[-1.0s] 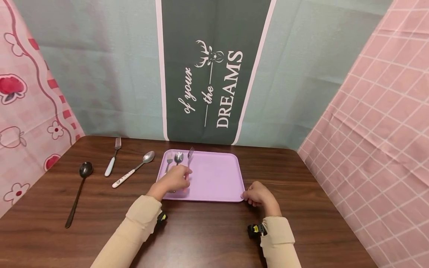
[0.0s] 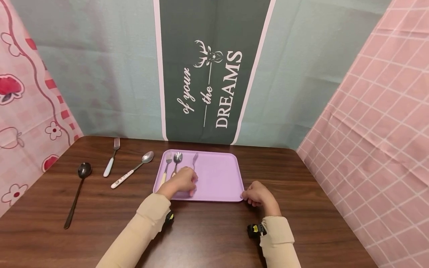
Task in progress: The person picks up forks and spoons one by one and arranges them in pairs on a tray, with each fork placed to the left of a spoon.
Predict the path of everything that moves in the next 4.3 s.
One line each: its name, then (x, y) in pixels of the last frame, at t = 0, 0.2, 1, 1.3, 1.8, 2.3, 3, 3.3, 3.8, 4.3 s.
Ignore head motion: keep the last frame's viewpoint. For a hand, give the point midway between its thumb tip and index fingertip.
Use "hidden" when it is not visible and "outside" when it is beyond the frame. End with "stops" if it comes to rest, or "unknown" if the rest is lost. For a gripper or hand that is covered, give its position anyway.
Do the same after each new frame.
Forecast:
left hand: (196, 189) (195, 189) (194, 187) (194, 187) (196, 185) (193, 187) (184, 178) (175, 178) (164, 174) (151, 177)

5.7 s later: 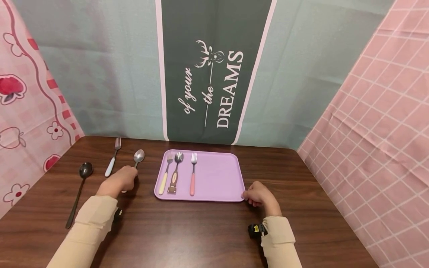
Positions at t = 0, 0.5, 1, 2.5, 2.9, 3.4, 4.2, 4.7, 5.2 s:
spoon with white patterned handle: hidden hidden (133, 171) (141, 172) (143, 173) (151, 173) (172, 172) (180, 171) (186, 170)

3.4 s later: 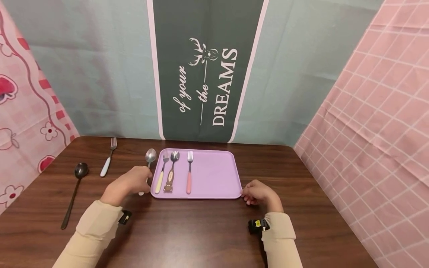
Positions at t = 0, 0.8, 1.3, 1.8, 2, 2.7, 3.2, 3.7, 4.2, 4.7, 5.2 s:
spoon with white patterned handle: (146, 172) (167, 170) (175, 170) (181, 169) (185, 168) (191, 168) (198, 169) stops
left hand: (148, 189) (170, 187) (181, 184) (185, 185) (189, 185) (195, 183) (201, 183) stops

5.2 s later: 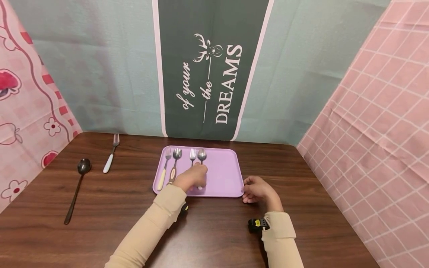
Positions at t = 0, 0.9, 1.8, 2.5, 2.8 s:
left hand: (206, 183) (198, 168) (171, 164) (143, 161) (135, 160)

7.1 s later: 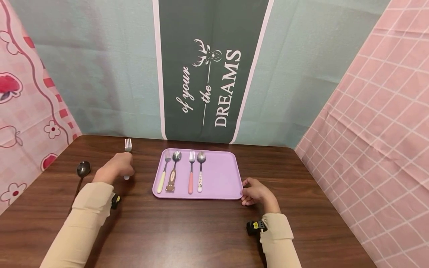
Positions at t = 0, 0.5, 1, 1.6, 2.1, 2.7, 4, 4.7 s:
light-blue-handled fork: (127, 159) (140, 158) (153, 159) (172, 161) (183, 162) (195, 163) (219, 171) (219, 171)
left hand: (129, 171) (141, 171) (155, 172) (174, 174) (187, 176) (200, 176) (225, 187) (226, 187)

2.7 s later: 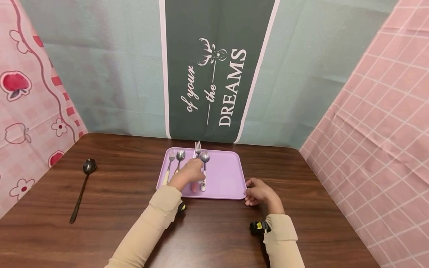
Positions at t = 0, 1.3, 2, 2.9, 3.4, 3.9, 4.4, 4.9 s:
light-blue-handled fork: (199, 162) (223, 171) stops
left hand: (203, 176) (228, 187) (229, 187) (229, 186) (231, 184) (224, 181) (208, 176) (193, 174)

